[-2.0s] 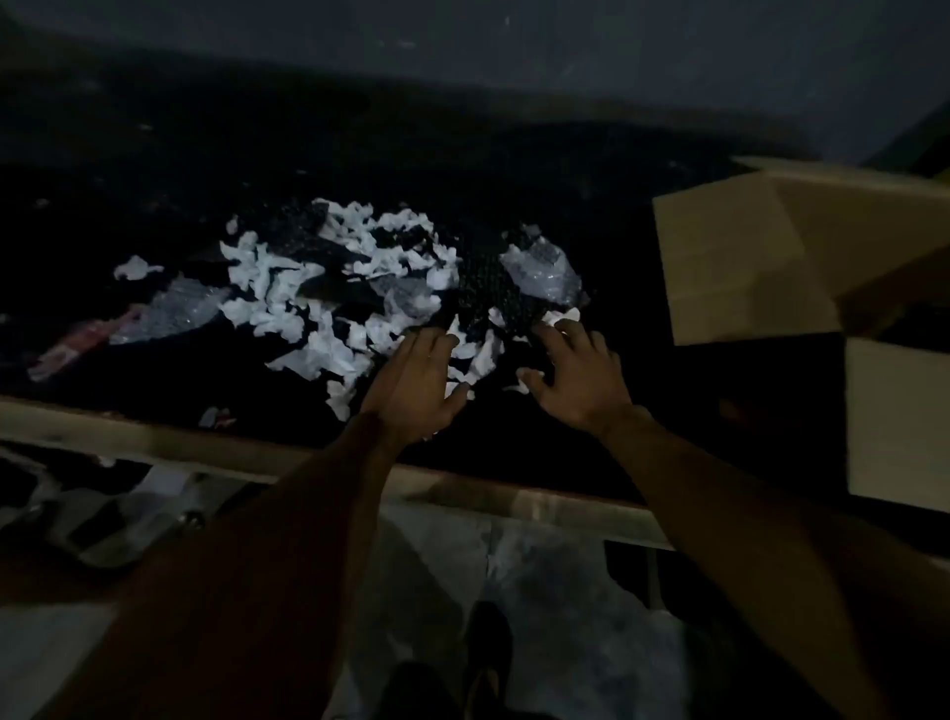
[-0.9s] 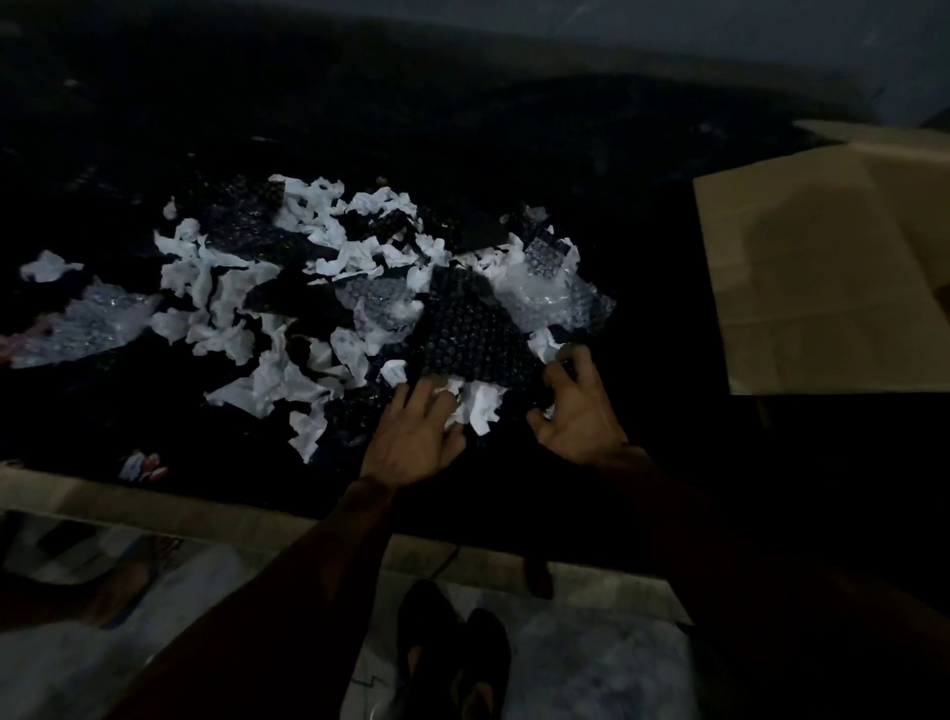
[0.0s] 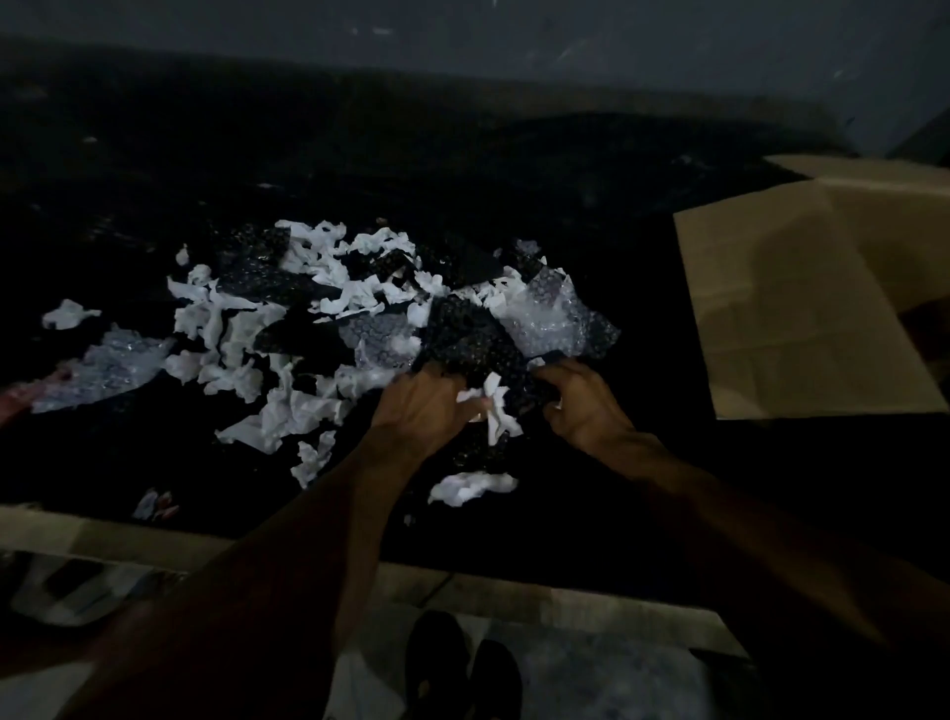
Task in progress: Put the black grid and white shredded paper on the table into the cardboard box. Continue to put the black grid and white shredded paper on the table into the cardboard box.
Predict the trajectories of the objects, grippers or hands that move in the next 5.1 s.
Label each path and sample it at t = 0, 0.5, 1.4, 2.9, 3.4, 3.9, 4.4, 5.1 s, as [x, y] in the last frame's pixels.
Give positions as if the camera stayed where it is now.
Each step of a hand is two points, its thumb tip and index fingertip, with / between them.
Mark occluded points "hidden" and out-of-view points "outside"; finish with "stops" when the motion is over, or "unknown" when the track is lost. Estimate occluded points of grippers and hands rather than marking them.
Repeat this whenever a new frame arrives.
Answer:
bunch of black mesh and white paper: [475, 393] [479, 405] [492, 384] outside outside [911, 282] [800, 348] [800, 348]
bunch of black mesh and white paper: [540, 379] [556, 389] [571, 384] outside outside outside [913, 354] [913, 354]
left hand: [487, 398]/[458, 380] [481, 408]/[477, 378] [494, 386]/[475, 375] outside outside outside/[928, 261] [943, 282]/[870, 255] outside
right hand: [554, 409]/[538, 379] [537, 411]/[553, 387] [543, 382]/[556, 379] outside outside outside outside outside

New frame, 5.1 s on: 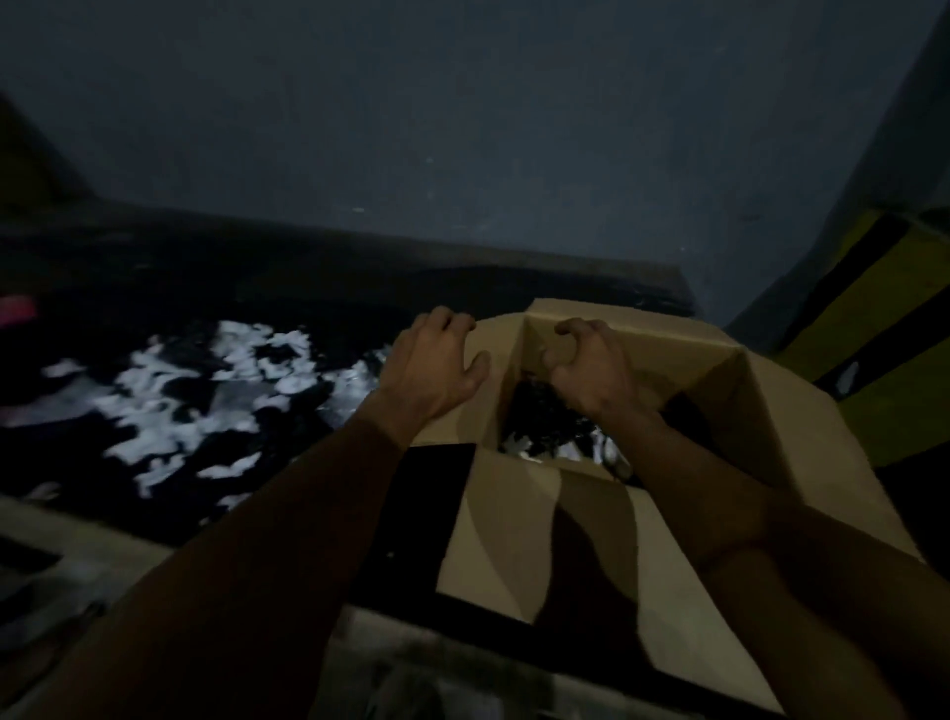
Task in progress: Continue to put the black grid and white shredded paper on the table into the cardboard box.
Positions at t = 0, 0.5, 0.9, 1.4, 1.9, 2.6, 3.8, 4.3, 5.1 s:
wad of black mesh and paper scraps: hidden hidden hidden [221, 443] [232, 459] [292, 414] [276, 436] [243, 342] [333, 303]
wad of black mesh and paper scraps: hidden hidden [258, 500] [258, 500] [286, 467] [315, 464] [335, 445] [319, 353] [421, 320]
left hand: [485, 354]/[467, 325] [129, 459]/[111, 436] [75, 543]/[70, 524] [211, 514]/[210, 459] [223, 467]/[221, 473] [295, 436]/[300, 419] [274, 434]/[277, 431] [258, 347]/[252, 332] [357, 325]/[353, 279]
right hand: [545, 348]/[557, 323] [225, 413]/[256, 387] [179, 529]/[210, 487] [235, 500]/[264, 454] [277, 471]/[298, 467] [301, 463]/[313, 454] [318, 444]/[325, 435] [303, 352]/[315, 345] [431, 316]/[448, 313]

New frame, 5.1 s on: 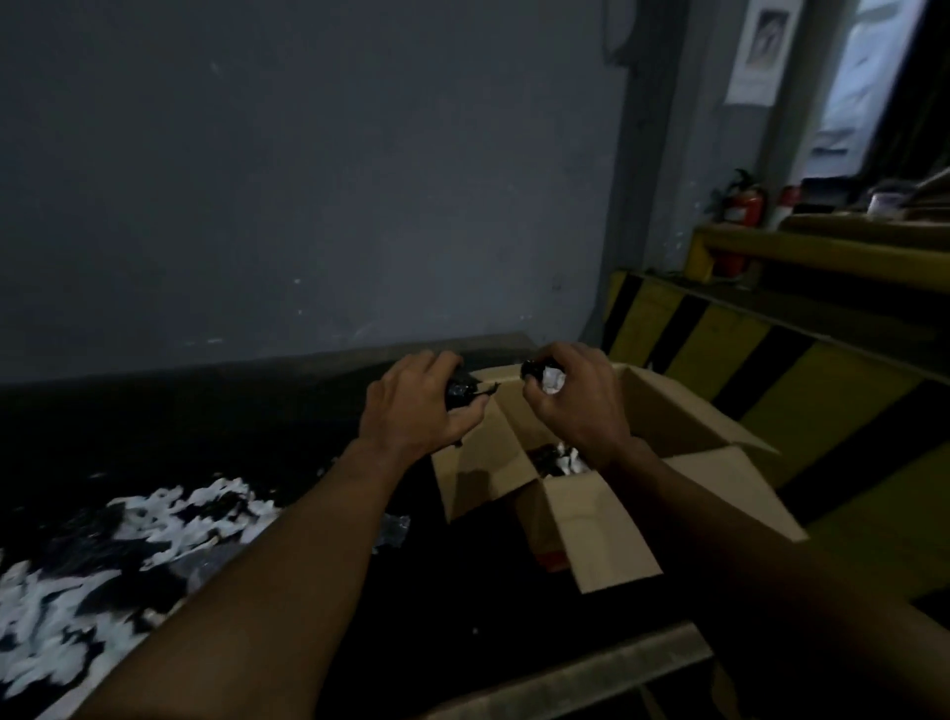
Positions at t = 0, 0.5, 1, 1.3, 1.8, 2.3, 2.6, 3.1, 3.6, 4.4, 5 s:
wad of black mesh and paper scraps: [462, 389] [633, 364] [595, 398] [569, 405] [549, 423] [558, 454] [558, 454] hidden hidden hidden hidden
wad of black mesh and paper scraps: [548, 377] [696, 358] [642, 394] [612, 396] [589, 409] [590, 455] [590, 455] hidden hidden hidden hidden
handful of white shredded paper: hidden hidden hidden hidden hidden hidden hidden hidden hidden [118, 651] [85, 644]
left hand: [480, 400]/[452, 371] [646, 368]/[613, 354] [610, 398]/[583, 384] [585, 402]/[559, 389] [563, 418]/[539, 402] [576, 392]/[551, 380] [565, 412]/[536, 396] [442, 508]/[398, 495] outside [162, 658]/[104, 625] [150, 635]/[144, 629]
right hand: [529, 378]/[538, 373] [677, 360]/[680, 357] [628, 399]/[635, 396] [602, 400]/[611, 396] [580, 410]/[584, 401] [597, 387]/[594, 375] [585, 396]/[577, 380] [461, 473]/[450, 451] [218, 662]/[226, 615] [162, 619]/[171, 564] [183, 626]/[202, 602]

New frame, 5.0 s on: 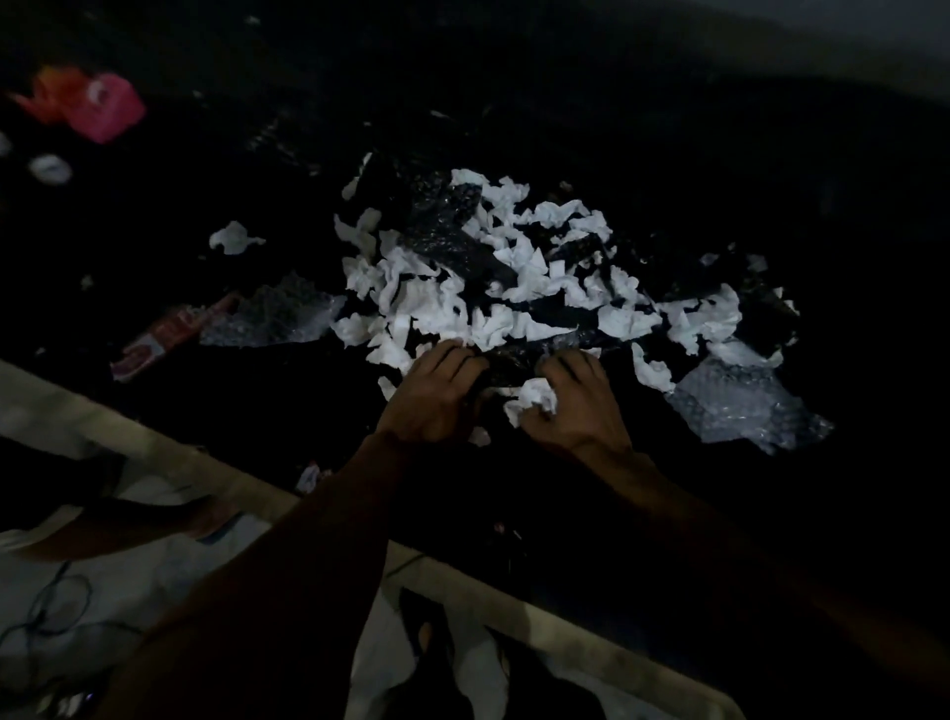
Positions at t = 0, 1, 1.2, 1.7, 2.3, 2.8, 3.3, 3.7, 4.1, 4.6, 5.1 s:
handful of white shredded paper: [430, 356] [454, 374] [453, 378] [465, 347] [573, 168] [698, 71] [690, 172] [802, 221] outside hidden outside
handful of white shredded paper: [531, 398] [541, 399] [540, 408] [601, 385] [773, 235] outside outside hidden hidden hidden hidden
left hand: [490, 388]/[479, 369] [474, 368]/[453, 340] [470, 367]/[448, 367] [470, 326]/[461, 325] [632, 151]/[575, 150] [788, 82]/outside [777, 176]/[710, 102] [949, 249]/[850, 84] outside unknown
right hand: [527, 407]/[542, 378] [542, 399]/[551, 361] [541, 412]/[555, 394] [599, 388]/[606, 357] [709, 234]/[755, 181] [902, 144]/outside [939, 237]/[915, 196] outside unknown

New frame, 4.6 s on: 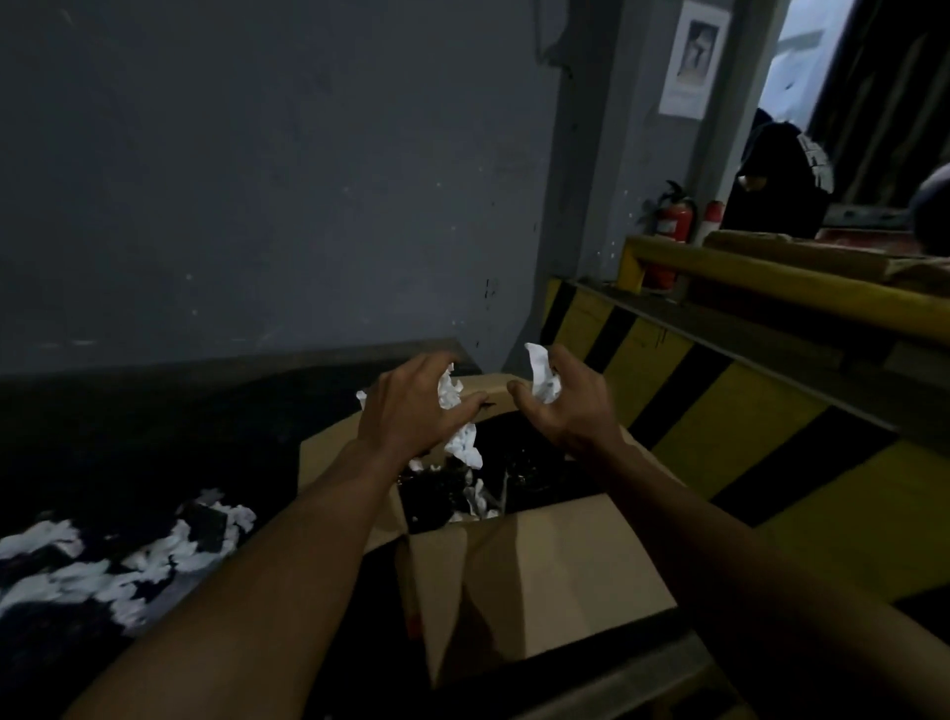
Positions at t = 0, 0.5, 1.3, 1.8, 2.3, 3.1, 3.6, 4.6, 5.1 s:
handful of white shredded paper: [453, 407] [486, 407] [469, 443] [476, 507] [476, 507] hidden hidden hidden hidden
handful of white shredded paper: [543, 376] [558, 371] [527, 403] [538, 459] [538, 459] hidden hidden hidden hidden
bunch of black mesh: hidden hidden hidden hidden hidden [31, 644] [31, 644] [61, 647] [80, 604]
bunch of white paper and bubble wrap: hidden hidden hidden hidden hidden hidden [134, 629] [185, 610] [168, 593]
left hand: [482, 398]/[453, 368] [508, 398]/[488, 374] [491, 427]/[463, 429] [466, 445]/[468, 455] [486, 421]/[490, 428] [291, 485]/[263, 485] outside [84, 658]/[71, 673] [79, 613]/[80, 599]
right hand: [515, 383]/[537, 371] [528, 390]/[546, 383] [502, 426]/[509, 418] [514, 428]/[514, 432] [535, 432]/[531, 432] [360, 447]/[364, 436] [136, 632]/[159, 601] [164, 623]/[194, 619] [177, 602]/[183, 587]

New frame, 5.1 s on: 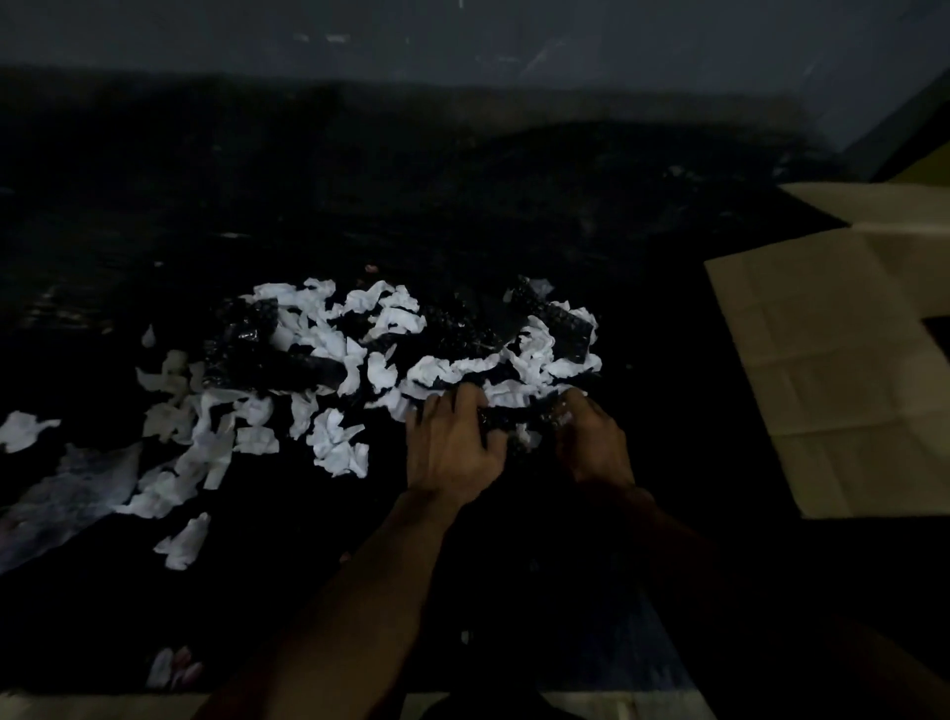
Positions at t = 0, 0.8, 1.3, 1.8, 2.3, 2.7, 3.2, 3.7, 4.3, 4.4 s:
bunch of black mesh: [487, 416] [481, 361] [487, 359] [480, 301] [497, 296] [662, 239] outside outside outside outside
bunch of white paper and bubble wrap: [546, 416] [537, 361] [540, 360] [549, 309] [608, 276] [884, 249] outside outside outside outside
left hand: [490, 427]/[481, 407] [518, 405]/[489, 354] [478, 385]/[486, 349] [473, 313]/[465, 290] [533, 265]/[489, 266] [726, 236]/[669, 169] outside outside outside outside
right hand: [559, 430]/[560, 413] [518, 386]/[527, 336] [531, 373]/[533, 351] [540, 318]/[529, 297] [570, 269]/[579, 259] [813, 238]/[823, 222] outside outside outside outside

